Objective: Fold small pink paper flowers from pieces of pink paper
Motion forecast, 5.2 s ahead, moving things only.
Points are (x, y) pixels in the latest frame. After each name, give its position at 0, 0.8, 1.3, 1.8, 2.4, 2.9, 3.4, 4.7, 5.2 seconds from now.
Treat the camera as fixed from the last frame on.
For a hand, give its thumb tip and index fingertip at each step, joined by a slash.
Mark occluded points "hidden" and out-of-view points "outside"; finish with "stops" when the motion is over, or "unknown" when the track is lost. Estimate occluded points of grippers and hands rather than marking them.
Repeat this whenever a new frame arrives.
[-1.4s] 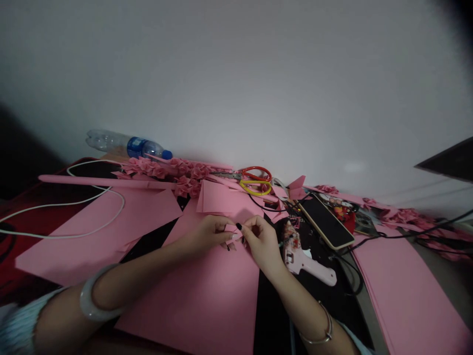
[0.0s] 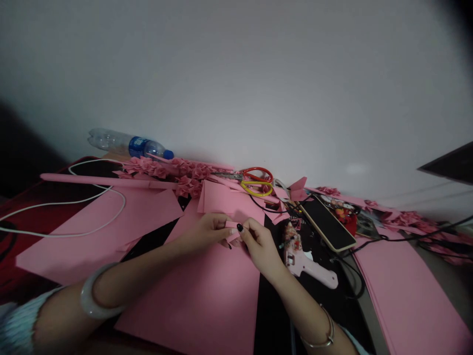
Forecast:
small folded pink paper piece: (233, 230) (236, 225) (238, 224) (238, 223) (237, 222) (236, 222) (236, 226) (239, 222) (235, 229)
left hand: (242, 230)/(238, 237) (242, 227)/(240, 234) (245, 230)/(240, 236) (244, 225)/(236, 232) (239, 224)/(234, 232) (240, 228)/(227, 232) (243, 231)/(234, 234) (242, 227)/(240, 236) (245, 234)/(239, 239)
right hand: (240, 226)/(245, 240) (244, 224)/(248, 225) (244, 225)/(248, 232) (245, 227)/(248, 238) (242, 230)/(242, 238) (241, 229)/(240, 233) (241, 225)/(246, 237) (248, 221)/(250, 235) (245, 225)/(246, 236)

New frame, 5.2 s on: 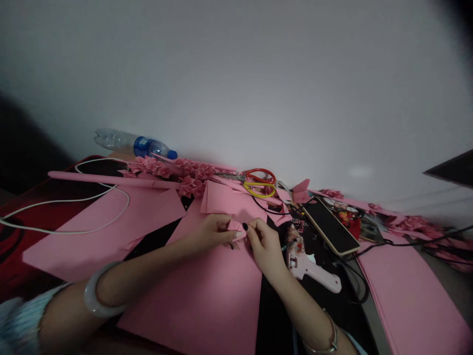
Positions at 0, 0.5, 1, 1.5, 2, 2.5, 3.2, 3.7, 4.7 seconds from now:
small folded pink paper piece: (237, 230) (237, 228) (238, 227) (238, 231) (240, 235) (240, 232) (240, 232) (239, 249) (242, 236)
left hand: (248, 235)/(242, 240) (243, 232)/(242, 238) (244, 232)/(238, 242) (242, 240)/(239, 248) (248, 244)/(243, 255) (248, 236)/(243, 246) (250, 240)/(247, 248) (244, 252)/(244, 266) (230, 250)/(230, 250)
right hand: (248, 227)/(248, 237) (245, 230)/(242, 224) (245, 229)/(243, 226) (240, 233)/(239, 234) (244, 229)/(244, 238) (252, 226)/(237, 233) (255, 224)/(246, 225) (234, 233)/(242, 254) (233, 240)/(245, 247)

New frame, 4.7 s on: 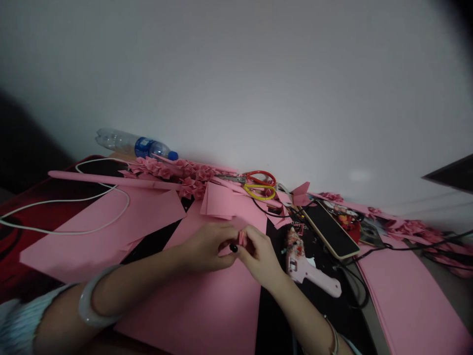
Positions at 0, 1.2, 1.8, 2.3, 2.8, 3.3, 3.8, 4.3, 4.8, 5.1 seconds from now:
small folded pink paper piece: (242, 239) (235, 225) (236, 226) (237, 228) (235, 228) (236, 232) (236, 231) (237, 229) (243, 227) (243, 228)
left hand: (230, 252)/(229, 252) (240, 220)/(234, 229) (245, 227)/(235, 232) (243, 225)/(234, 230) (244, 228)/(233, 229) (247, 237)/(233, 230) (245, 237)/(238, 230) (242, 232)/(244, 222) (246, 235)/(237, 236) (243, 228)/(239, 225)
right hand: (233, 243)/(245, 250) (250, 229)/(235, 222) (244, 233)/(240, 235) (242, 236)/(243, 244) (244, 232)/(243, 235) (243, 231)/(247, 246) (243, 232)/(248, 246) (242, 229)/(248, 240) (253, 224)/(254, 232) (252, 224)/(252, 230)

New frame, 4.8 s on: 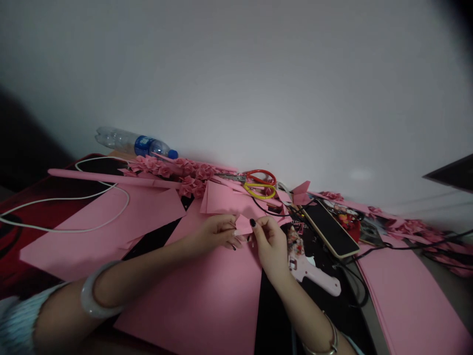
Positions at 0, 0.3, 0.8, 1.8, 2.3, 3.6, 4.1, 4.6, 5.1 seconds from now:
small folded pink paper piece: (243, 226) (242, 227) (243, 233) (240, 235) (241, 233) (245, 232) stops
left hand: (246, 234)/(237, 235) (243, 226)/(238, 223) (240, 239)/(234, 245) (243, 238)/(236, 246) (245, 236)/(240, 244) (243, 227)/(239, 238) (246, 242)/(239, 242) (245, 238)/(240, 245) (245, 237)/(243, 247)
right hand: (253, 222)/(254, 230) (252, 223)/(252, 228) (253, 224)/(254, 221) (245, 229)/(243, 233) (247, 230)/(248, 239) (243, 229)/(245, 237) (243, 229)/(251, 240) (240, 230)/(243, 238) (241, 228)/(244, 241)

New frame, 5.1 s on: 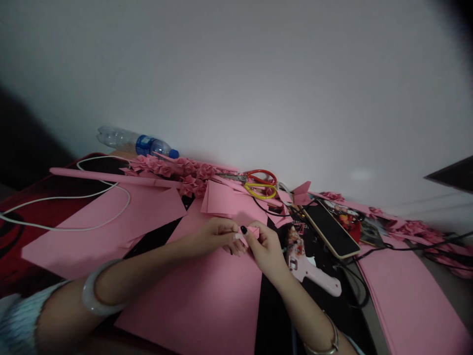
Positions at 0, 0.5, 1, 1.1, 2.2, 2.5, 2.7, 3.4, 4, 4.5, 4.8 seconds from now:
small folded pink paper piece: (248, 234) (243, 234) (242, 234) (242, 234) (241, 232) (238, 230) (237, 229) (238, 229) (238, 228) (238, 229) (238, 234)
left hand: (246, 236)/(243, 247) (247, 233)/(239, 241) (246, 234)/(239, 242) (247, 234)/(239, 241) (246, 236)/(237, 238) (248, 237)/(241, 241) (247, 234)/(243, 241) (239, 234)/(237, 243) (242, 234)/(242, 241) (243, 236)/(239, 244) (244, 243)/(239, 251)
right hand: (242, 227)/(244, 241) (244, 226)/(245, 240) (243, 228)/(244, 241) (243, 228)/(244, 241) (248, 223)/(252, 241) (245, 226)/(247, 243) (245, 227)/(249, 234) (243, 231)/(244, 226) (243, 231)/(244, 226) (243, 231)/(243, 229) (241, 232)/(239, 234)

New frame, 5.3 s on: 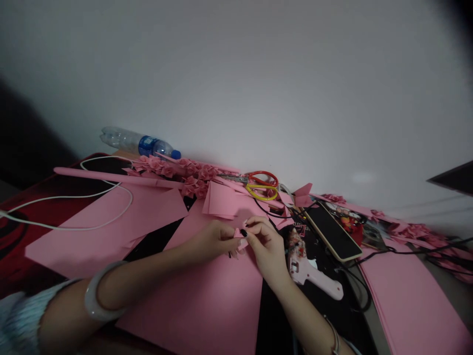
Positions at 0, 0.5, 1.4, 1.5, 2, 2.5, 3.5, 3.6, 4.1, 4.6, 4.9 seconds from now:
small folded pink paper piece: (241, 238) (241, 234) (242, 232) (242, 231) (242, 230) (242, 237) (241, 244) (241, 243) (243, 233) (243, 225) (243, 229)
left hand: (249, 244)/(242, 257) (250, 236)/(245, 252) (248, 234)/(245, 247) (247, 233)/(244, 246) (247, 234)/(244, 247) (247, 241)/(245, 254) (247, 249)/(239, 261) (247, 246)/(239, 259) (247, 237)/(238, 250) (244, 228)/(237, 239) (244, 233)/(236, 242)
right hand: (247, 230)/(246, 239) (252, 229)/(241, 237) (257, 227)/(238, 225) (257, 227)/(238, 225) (256, 223)/(247, 227) (242, 228)/(245, 237) (241, 232)/(251, 248) (241, 231)/(252, 247) (251, 225)/(251, 235) (252, 228)/(254, 229) (247, 228)/(253, 240)

